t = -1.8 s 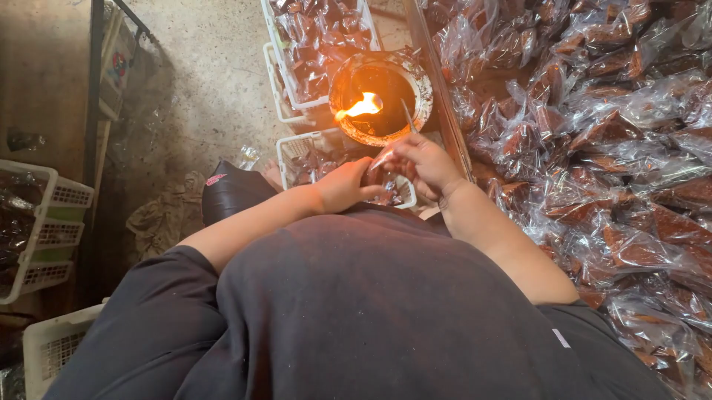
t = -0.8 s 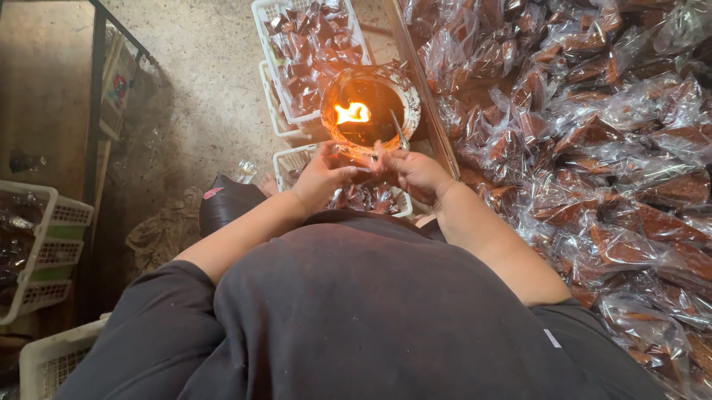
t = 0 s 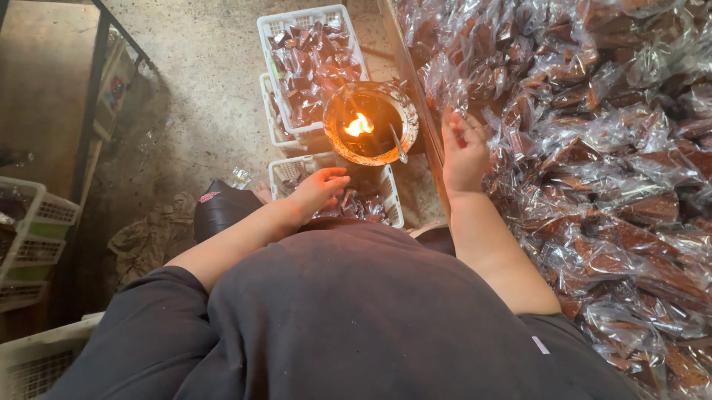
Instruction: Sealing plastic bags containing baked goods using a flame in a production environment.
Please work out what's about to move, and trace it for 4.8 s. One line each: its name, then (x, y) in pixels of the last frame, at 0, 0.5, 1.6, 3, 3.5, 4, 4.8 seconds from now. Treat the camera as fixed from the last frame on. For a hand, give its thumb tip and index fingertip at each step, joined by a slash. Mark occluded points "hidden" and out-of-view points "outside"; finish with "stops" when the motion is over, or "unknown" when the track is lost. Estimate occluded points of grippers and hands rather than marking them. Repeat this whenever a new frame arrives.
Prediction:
clear bag of brown cake: (454, 111) (362, 166) (372, 183) (367, 180) hidden hidden hidden
clear bag of brown cake: hidden hidden hidden hidden (465, 136) (469, 127) (359, 178)
left hand: (349, 178)/(342, 170) (354, 182)/(344, 157) (369, 204)/(363, 195) (364, 186)/(361, 172) (350, 182)/(340, 172) (357, 187)/(355, 173) (361, 187)/(359, 176)
right hand: (445, 130)/(455, 119) (393, 155)/(393, 139) (411, 141)/(403, 153) (369, 178)/(377, 191) (454, 150)/(475, 128) (457, 130)/(464, 129) (377, 170)/(377, 154)

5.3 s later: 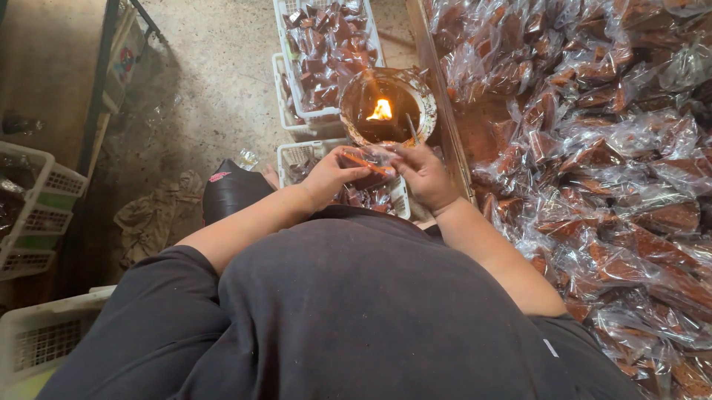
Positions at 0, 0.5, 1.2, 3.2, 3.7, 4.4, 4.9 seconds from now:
clear bag of brown cake: (372, 162) (385, 174) (379, 159) (346, 189) (348, 183) hidden hidden
left hand: (369, 173)/(360, 153) (369, 177)/(363, 174) (387, 173)/(383, 174) (350, 176)/(346, 186) (336, 183)/(341, 170) (343, 175)/(337, 176) (340, 179)/(337, 182)
right hand: (394, 165)/(390, 148) (409, 148)/(402, 132) (435, 131)/(433, 133) unknown

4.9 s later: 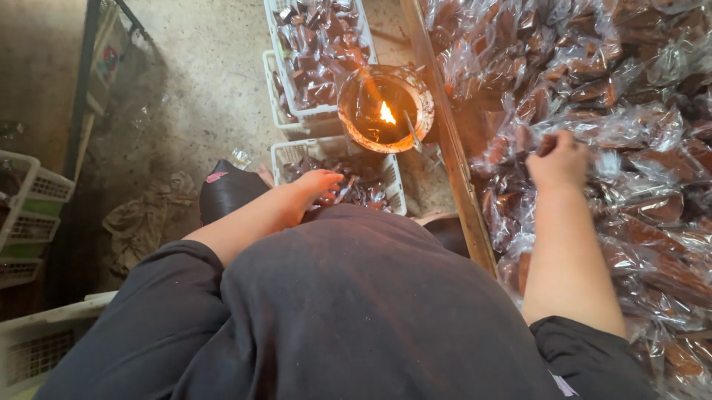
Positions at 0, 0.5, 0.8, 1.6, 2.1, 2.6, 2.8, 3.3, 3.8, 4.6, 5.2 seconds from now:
clear bag of brown cake: (547, 144) (591, 108) (379, 164) (374, 158) (381, 175) (383, 165) (388, 167) (380, 159) (381, 173) hidden hidden
left hand: (341, 173)/(338, 176) (361, 163)/(367, 162) (379, 153)/(382, 145) (365, 161)/(361, 147) (367, 162)/(366, 161) (375, 164)/(370, 149) (392, 186)/(381, 175) (389, 158)/(384, 169) (380, 171)/(369, 151) (372, 152)/(375, 155) (363, 160)/(365, 163)
right hand: (534, 155)/(546, 139) (577, 102)/(609, 79) (382, 205)/(373, 143) (400, 161)/(405, 158) (403, 162)/(436, 119) (401, 159)/(401, 162) (420, 142)/(419, 146) (417, 144)/(411, 142) (388, 177)/(390, 178) (460, 140)/(447, 139) (449, 134)/(464, 118)

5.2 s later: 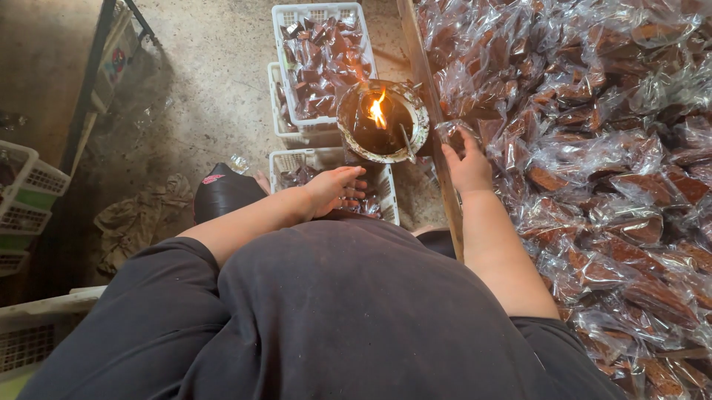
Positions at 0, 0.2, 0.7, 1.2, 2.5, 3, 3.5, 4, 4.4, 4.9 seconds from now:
clear bag of brown cake: (454, 136) (454, 137) (459, 146) (463, 154) (365, 167) (362, 176) (374, 184) (382, 181) (374, 166) (385, 180)
left hand: (359, 168)/(362, 171) (359, 168)/(361, 171) (357, 170)/(360, 171) (355, 171)/(359, 171) (358, 172)/(352, 159) (369, 178)/(364, 167) (368, 172)/(359, 172) (386, 200)/(380, 176) (382, 151)/(384, 164) (383, 189)/(381, 171)
right hand: (444, 148)/(458, 133) (439, 153)/(446, 140) (438, 150)/(454, 144) (445, 150)/(466, 157) (382, 178)/(383, 174) (375, 178)/(366, 163) (393, 168)/(397, 146) (397, 165)/(399, 173) (419, 147)/(416, 147) (397, 163)/(395, 168)

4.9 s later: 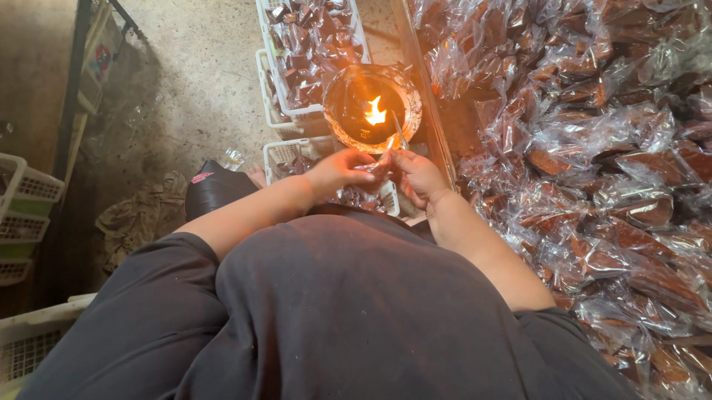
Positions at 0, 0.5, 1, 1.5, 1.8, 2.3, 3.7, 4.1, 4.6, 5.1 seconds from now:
clear bag of brown cake: (376, 170) (361, 187) hidden hidden hidden hidden hidden hidden hidden hidden
clear bag of brown cake: hidden hidden (453, 122) (365, 169) (364, 163) (360, 165) (372, 164) (360, 155) (366, 168) hidden
left hand: (375, 179)/(373, 160) (360, 178)/(342, 157) (358, 161)/(356, 155) (357, 175)/(357, 151) (350, 170)/(341, 143) (361, 164)/(349, 143) (376, 187)/(368, 175) (368, 149)/(376, 159) (364, 176)/(358, 154) (349, 167)/(333, 160)
right hand: (387, 151)/(386, 157) (420, 148)/(425, 140) (465, 129)/(462, 128) (385, 156)/(383, 152) (391, 145)/(383, 152) (376, 164)/(381, 161) (409, 136)/(410, 142) (408, 138)/(405, 133) (381, 160)/(385, 174) (495, 137)/(519, 120)

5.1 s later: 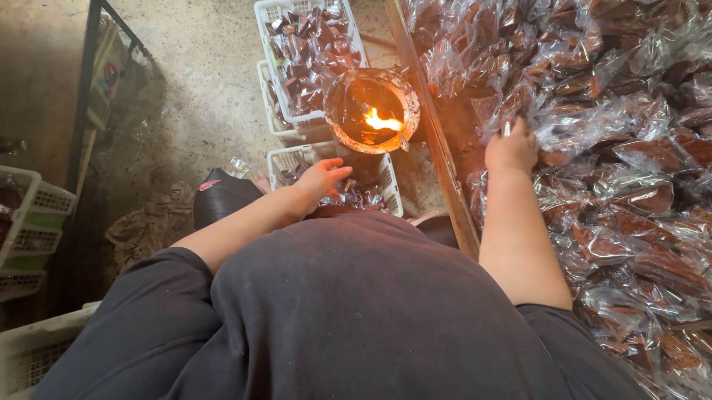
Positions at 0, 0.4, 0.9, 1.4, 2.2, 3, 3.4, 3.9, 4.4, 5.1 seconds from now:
clear bag of brown cake: (510, 122) (462, 106) (356, 166) (360, 162) (376, 153) (347, 173) hidden hidden hidden hidden
clear bag of brown cake: (485, 110) (485, 110) (485, 110) (485, 110) (485, 110) (485, 110) (489, 112) (372, 162) (363, 156) (357, 161)
left hand: (353, 167)/(337, 161) (360, 173)/(350, 143) (366, 172)/(358, 155) (354, 157)/(345, 142) (379, 164)/(379, 166) (355, 167)/(339, 160) (352, 169)/(347, 160) (363, 168)/(359, 151) (349, 153)/(347, 149) (363, 168)/(355, 154)
right hand: (494, 133)/(517, 116) (453, 124)/(463, 104) (380, 155)/(380, 149) (383, 152)/(380, 155) (387, 141)/(382, 144) (425, 130)/(431, 129) (494, 114)/(500, 107) (399, 142)/(403, 129) (397, 141)/(396, 148) (369, 167)/(368, 161)

